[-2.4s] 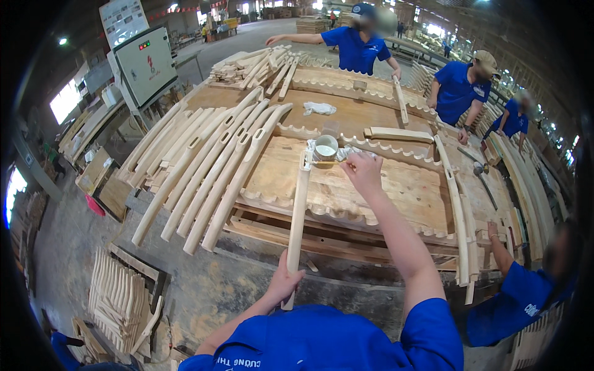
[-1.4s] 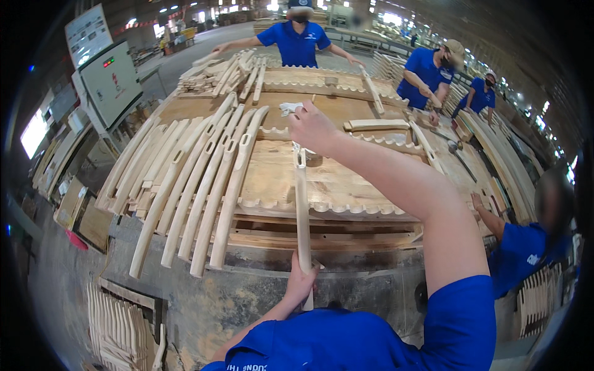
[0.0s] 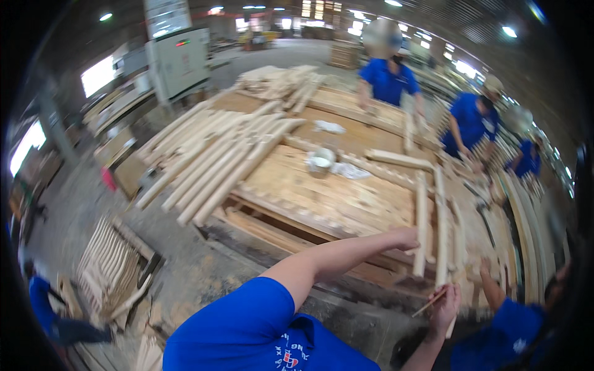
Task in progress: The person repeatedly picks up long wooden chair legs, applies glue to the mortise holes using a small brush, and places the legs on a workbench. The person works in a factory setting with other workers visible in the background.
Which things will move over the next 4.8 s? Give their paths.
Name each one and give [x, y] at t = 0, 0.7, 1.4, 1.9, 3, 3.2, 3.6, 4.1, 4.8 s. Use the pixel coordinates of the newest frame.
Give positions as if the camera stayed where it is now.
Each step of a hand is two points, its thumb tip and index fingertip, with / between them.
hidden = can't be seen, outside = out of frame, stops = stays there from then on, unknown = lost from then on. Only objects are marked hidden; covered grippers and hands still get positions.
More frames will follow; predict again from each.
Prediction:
small glue brush: [430, 303] [345, 188] [334, 172] [333, 159] [316, 168] [314, 170] [313, 163] stops
short wooden chair leg with end mortise: [420, 223] [414, 210] stops
short wooden chair leg with end mortise: hidden [161, 138] [150, 112] [217, 158] [273, 219] [274, 218] [272, 219] stops
left hand: [411, 240]/[407, 227] [148, 167]/[145, 159] [147, 154]/[147, 150] [208, 212]/[212, 205] [266, 262]/[263, 250] [264, 261]/[264, 251] stops
right hand: [450, 281]/[445, 284] [348, 186]/[352, 189] [336, 172]/[340, 176] [338, 165]/[342, 165] [321, 167]/[321, 178] [319, 171]/[322, 181] [320, 165]/[327, 168] [318, 163]/[325, 164] [316, 169]/[321, 168]

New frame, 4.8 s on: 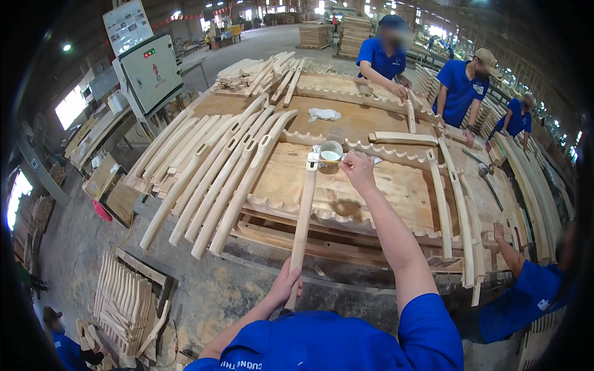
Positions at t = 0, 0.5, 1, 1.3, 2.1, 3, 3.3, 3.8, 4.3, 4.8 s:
small glue brush: [334, 161] [334, 168] [320, 137] [316, 135] [356, 145] [507, 309] [507, 318] [483, 294] [338, 142] [301, 140]
short wooden chair leg with end mortise: [302, 227] [302, 228] [307, 226] [309, 228] [305, 224] [470, 201] [464, 196] [469, 202] stops
long curved wooden chair leg: [247, 179] [247, 179] [247, 179] [247, 179] [247, 179] [247, 179] [247, 179] [247, 179] [251, 173] [268, 197]
left hand: [299, 267]/[298, 259] [299, 267]/[299, 260] [304, 270]/[296, 253] [309, 269]/[300, 251] [304, 277]/[296, 251] [478, 221]/[474, 202] [477, 226]/[473, 213] [376, 173]/[369, 157] [234, 238]/[231, 224] [238, 293]/[229, 268]
right hand: [340, 165]/[345, 164] [343, 171]/[348, 171] [318, 147]/[320, 145] [316, 148]/[317, 148] [357, 152]/[362, 157] [507, 312]/[502, 312] [504, 325]/[498, 324] [492, 281]/[486, 282] [344, 144]/[345, 147] [291, 142]/[293, 141]

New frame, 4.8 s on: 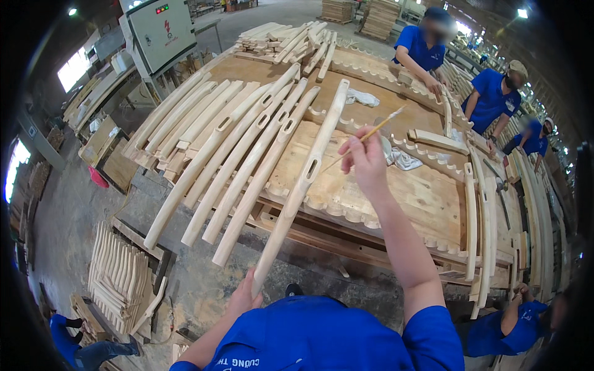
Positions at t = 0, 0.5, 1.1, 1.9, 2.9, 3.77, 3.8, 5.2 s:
small glue brush: [366, 137] [337, 124] [398, 141] [391, 152] [393, 157] [366, 171] stops
long curved wooden chair leg: [301, 188] [295, 190] [302, 184] [328, 201] [338, 195] [334, 197] stops
left hand: [259, 295]/[251, 268] [261, 288]/[262, 275] [245, 272]/[243, 240] [321, 290]/[316, 271] [324, 285]/[322, 273] stops
right hand: [353, 137]/[355, 136] [330, 131]/[330, 129] [405, 144]/[405, 144] [396, 159]/[396, 159] [398, 161]/[395, 164] [371, 177]/[373, 181] [371, 176]/[374, 179] [371, 171]/[376, 172]

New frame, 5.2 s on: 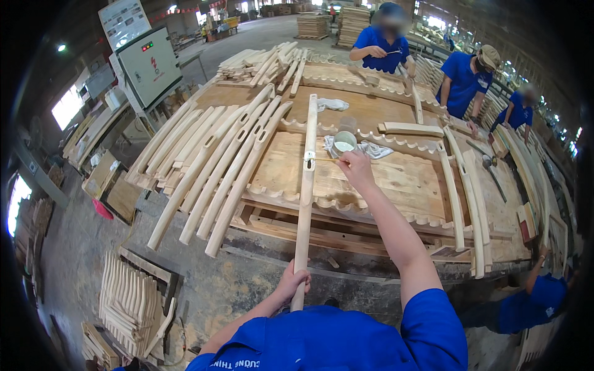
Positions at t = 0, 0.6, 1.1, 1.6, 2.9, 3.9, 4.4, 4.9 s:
small glue brush: [332, 160] [333, 164] [335, 156] [334, 160] [322, 145] [328, 160] [340, 173] [460, 264]
long curved wooden chair leg: [306, 193] [306, 194] [308, 192] [307, 194] [308, 195] [307, 192] [315, 190] [392, 191]
left hand: [307, 273]/[309, 260] [308, 273]/[309, 260] [308, 273]/[309, 260] [308, 272]/[308, 259] [315, 270]/[310, 255] [311, 271]/[308, 257] [313, 274]/[310, 257] [380, 284]/[377, 268]
right hand: [338, 163]/[343, 162] [340, 166]/[345, 166] [341, 160]/[346, 160] [346, 160]/[350, 158] [330, 138]/[327, 137] [337, 160]/[340, 163] [344, 176]/[344, 183] [456, 270]/[454, 274]

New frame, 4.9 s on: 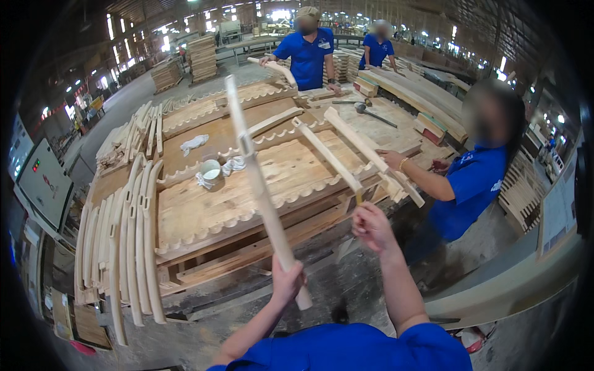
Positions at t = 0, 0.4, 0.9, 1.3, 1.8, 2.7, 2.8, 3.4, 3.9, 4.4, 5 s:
small glue brush: [359, 202] [470, 227] [434, 214] [344, 205] [248, 211] [235, 175] [230, 164] [225, 166] [226, 169] [224, 167] [202, 179]
long curved wooden chair leg: [259, 185] [352, 149] stops
short wooden chair leg with end mortise: hidden hidden hidden [95, 237] [95, 239] [83, 232] [94, 239] [203, 238] [201, 241] stops
left hand: [302, 264]/[290, 253] [388, 186]/[379, 185] [387, 248]/[387, 250] [134, 256]/[132, 250] [118, 266]/[111, 265] [99, 262]/[102, 258] [107, 262]/[109, 257] [219, 263]/[226, 255] [226, 271]/[229, 273] [233, 277]/[234, 274] [230, 278]/[233, 274]
right hand: [360, 209]/[360, 213] [471, 232]/[469, 235] [440, 221]/[436, 221] [346, 204]/[341, 206] [253, 217]/[251, 220] [242, 176]/[247, 177] [237, 164]/[241, 164] [232, 161]/[234, 160] [233, 169]/[236, 167] [224, 169]/[224, 170] [209, 175]/[214, 176]

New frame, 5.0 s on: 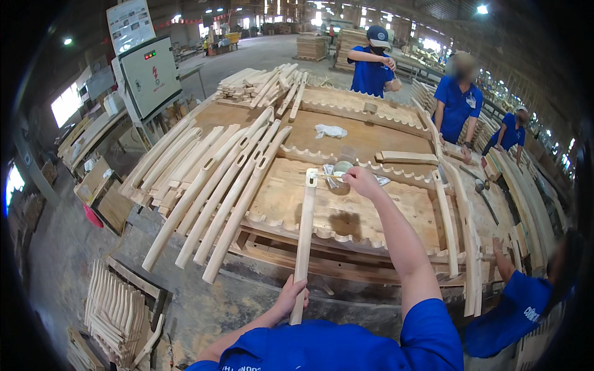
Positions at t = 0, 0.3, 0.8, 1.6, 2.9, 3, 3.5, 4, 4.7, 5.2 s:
small glue brush: [334, 175] [334, 172] [335, 175] [333, 180] [333, 172] [332, 172] [333, 174] [331, 196] [489, 299] [505, 345]
short wooden chair leg with end mortise: [304, 241] [305, 241] [304, 242] [304, 242] [305, 241] [305, 241] [305, 242] [305, 244] [440, 250] [460, 213]
left hand: [303, 281]/[306, 277] [303, 281]/[305, 278] [302, 281]/[305, 276] [305, 281]/[305, 281] [302, 280]/[305, 276] [302, 280]/[305, 276] [303, 279]/[306, 276] [306, 281]/[303, 275] [429, 271]/[429, 244] [461, 226]/[454, 206]
right hand: [344, 177]/[346, 180] [342, 174]/[346, 174] [342, 179]/[346, 180] [342, 184]/[346, 186] [341, 175]/[345, 177] [341, 176]/[345, 177] [339, 178]/[343, 177] [339, 198]/[342, 197] [488, 303]/[485, 301] [500, 350]/[497, 349]

